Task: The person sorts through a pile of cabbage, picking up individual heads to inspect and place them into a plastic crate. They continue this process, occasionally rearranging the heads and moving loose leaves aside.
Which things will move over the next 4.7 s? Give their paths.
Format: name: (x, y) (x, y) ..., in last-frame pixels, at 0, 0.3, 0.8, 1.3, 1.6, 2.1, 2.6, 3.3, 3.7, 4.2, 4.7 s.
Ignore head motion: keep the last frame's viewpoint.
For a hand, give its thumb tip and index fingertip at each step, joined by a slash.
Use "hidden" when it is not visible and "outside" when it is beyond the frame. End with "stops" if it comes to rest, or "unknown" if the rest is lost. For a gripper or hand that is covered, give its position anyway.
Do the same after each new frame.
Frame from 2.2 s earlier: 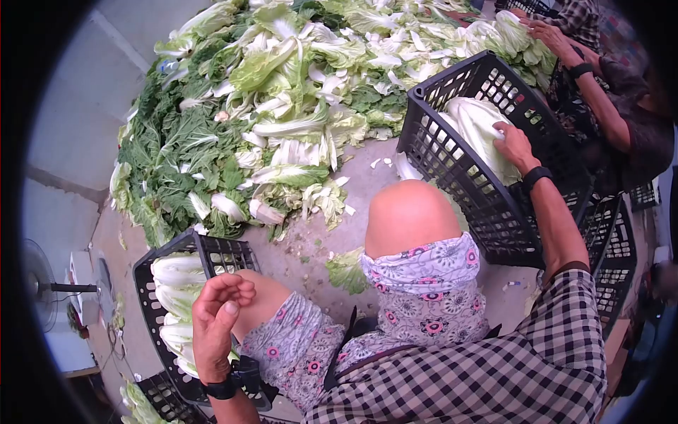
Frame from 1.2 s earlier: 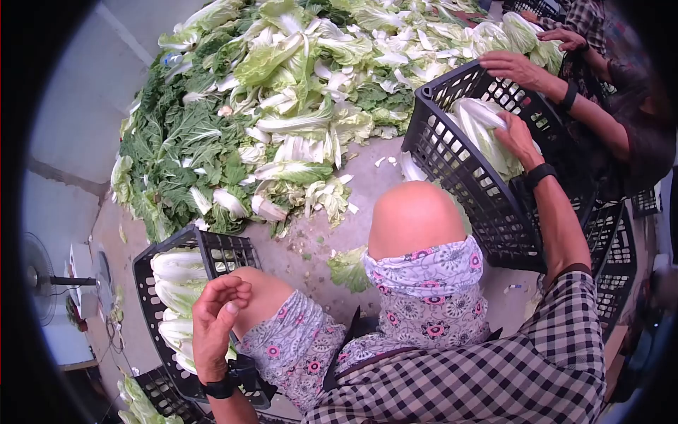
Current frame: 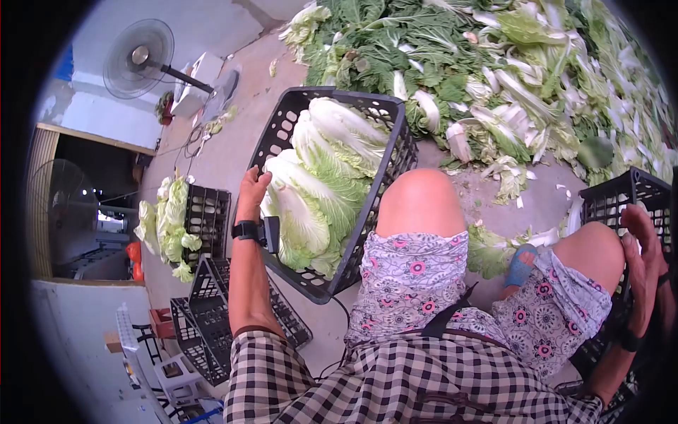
small napa cabbage: (297, 220) (299, 222) (294, 203) (488, 170) (562, 232) hidden (644, 239) hidden hidden hidden hidden
large leafy napa cabbage: (318, 191) (318, 191) (318, 191) (318, 191) (318, 191) (318, 191) (318, 191) (318, 191) (306, 199) (378, 127) hidden
left hand: (269, 172)/(258, 166) (285, 181)/(272, 179) (290, 190)/(280, 190) (474, 155)/(465, 100) (570, 249)/(572, 183) (485, 198)/(477, 172) (469, 201)/(462, 180) (266, 154)/(256, 149) (287, 169)/(271, 165) (254, 139)/(223, 117) (579, 194)/(505, 11)
right hand: (630, 237)/(632, 213) (627, 233)/(626, 213) (625, 230)/(619, 218) (614, 251)/(626, 183) (581, 268)/(587, 217) unknown

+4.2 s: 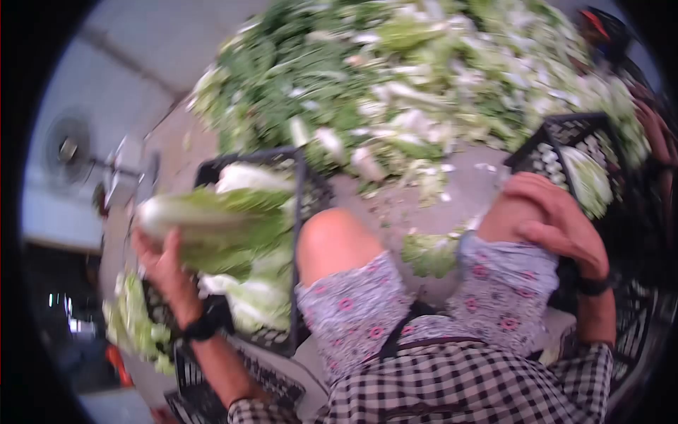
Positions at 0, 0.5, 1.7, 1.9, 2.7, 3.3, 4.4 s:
large leafy napa cabbage: (217, 227) hidden (585, 117) (628, 166) (657, 217) (580, 185) (616, 173)
left hand: (173, 231)/(144, 216) (379, 226)/(252, 92) (415, 239)/(366, 136) (377, 213)/(357, 165) (410, 204)/(390, 174) (398, 229)/(378, 198) (338, 216)/(337, 199)
right hand: (527, 234)/(515, 191) (520, 261)/(569, 146) (619, 208)/(627, 127) (645, 209)/(655, 173) (658, 241)/(663, 228) (586, 201)/(594, 181) (538, 231)/(535, 189)

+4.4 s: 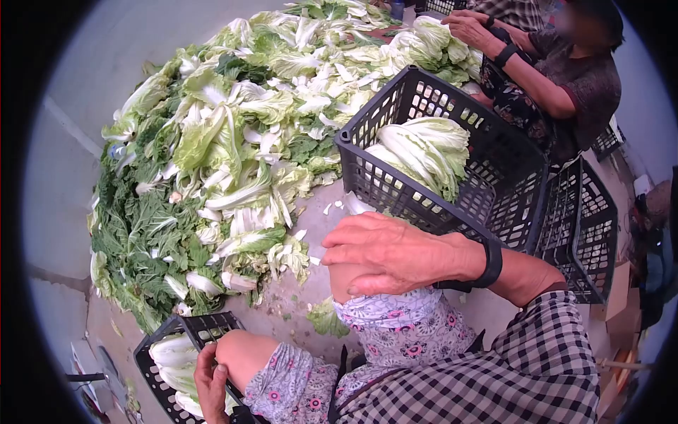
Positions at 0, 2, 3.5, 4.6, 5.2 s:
slender napa cabbage: hidden hidden (468, 109) (416, 140) (416, 140)

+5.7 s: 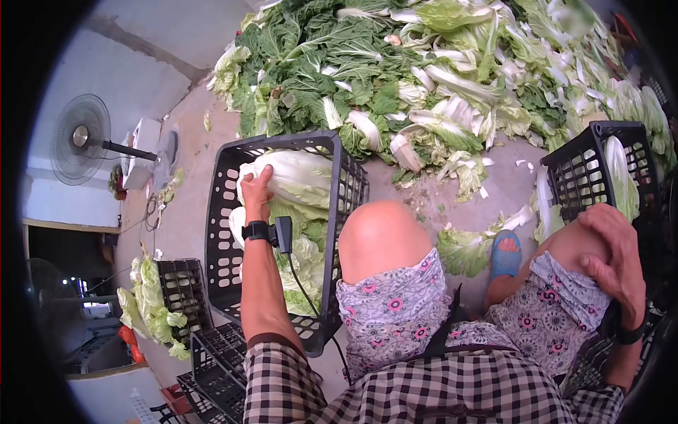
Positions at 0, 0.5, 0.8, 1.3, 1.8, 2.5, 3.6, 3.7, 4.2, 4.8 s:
plump white napa cabbage: (290, 177) (296, 179) (351, 142) hidden hidden (637, 200) (624, 169) stops
green-tipped napa cabbage: hidden hidden hidden hidden hidden hidden hidden (303, 225) (270, 238) (284, 212)
left hand: (274, 168)/(263, 169) (260, 172)/(237, 162) (128, 168)/(118, 106) unknown
right hand: (580, 267)/(592, 221) (592, 272)/(597, 229) (611, 279)/(613, 217) (641, 243)/(662, 156) unknown

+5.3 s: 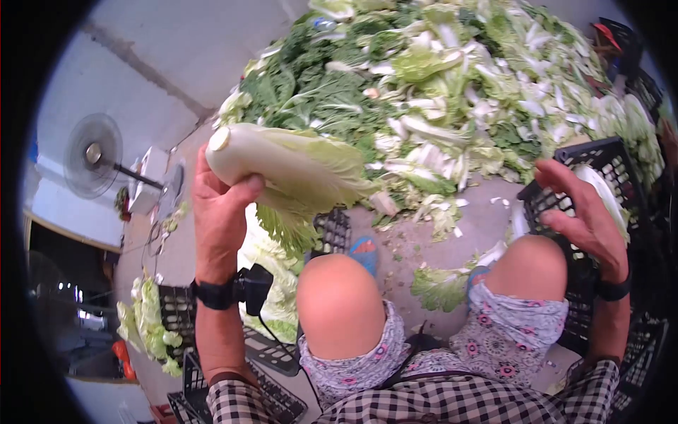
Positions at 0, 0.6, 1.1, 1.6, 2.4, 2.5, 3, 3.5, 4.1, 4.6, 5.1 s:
green-tipped napa cabbage: (291, 170) (596, 158) (601, 206) (594, 213) hidden hidden hidden hidden hidden hidden hidden
pale oval napa cabbage: hidden hidden hidden hidden (259, 273) (259, 273) (263, 273) (264, 269) (265, 266) (235, 222) (333, 231)
left hand: (260, 179)/(235, 136) (430, 251)/(400, 165) (384, 264)/(373, 217) (365, 264)/(360, 224) (219, 256)/(216, 251) (220, 263)/(216, 260) (241, 258)/(235, 262) (236, 256)/(229, 263) (246, 253)/(243, 251) (215, 220)/(194, 201) (184, 257)/(198, 218)
right hand: (545, 223)/(544, 164) (614, 186)/(608, 144) (602, 231)/(608, 204) (601, 216)/(601, 200) (536, 283)/(530, 241) (530, 281)/(526, 241) (523, 282)/(518, 241) (524, 281)/(516, 240) (524, 281)/(520, 240) (533, 284)/(525, 233) (489, 317)/(528, 156)

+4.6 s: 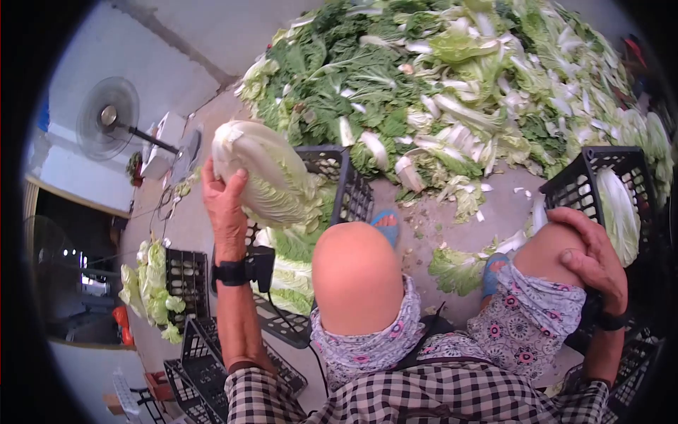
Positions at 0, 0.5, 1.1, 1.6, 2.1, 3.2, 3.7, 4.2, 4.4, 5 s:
pale oval napa cabbage: (265, 175) (403, 174) (647, 178) (640, 204) (614, 208) (608, 201) hidden hidden hidden hidden
left hand: (243, 171)/(222, 151) (211, 200)/(230, 162) (455, 244)/(423, 144) (415, 266)/(395, 202) (423, 260)/(403, 211) (265, 238)/(267, 222) (234, 255)/(231, 255) (252, 262)/(251, 272) stops
right hand: (568, 263)/(560, 215) (541, 281)/(589, 127) unknown

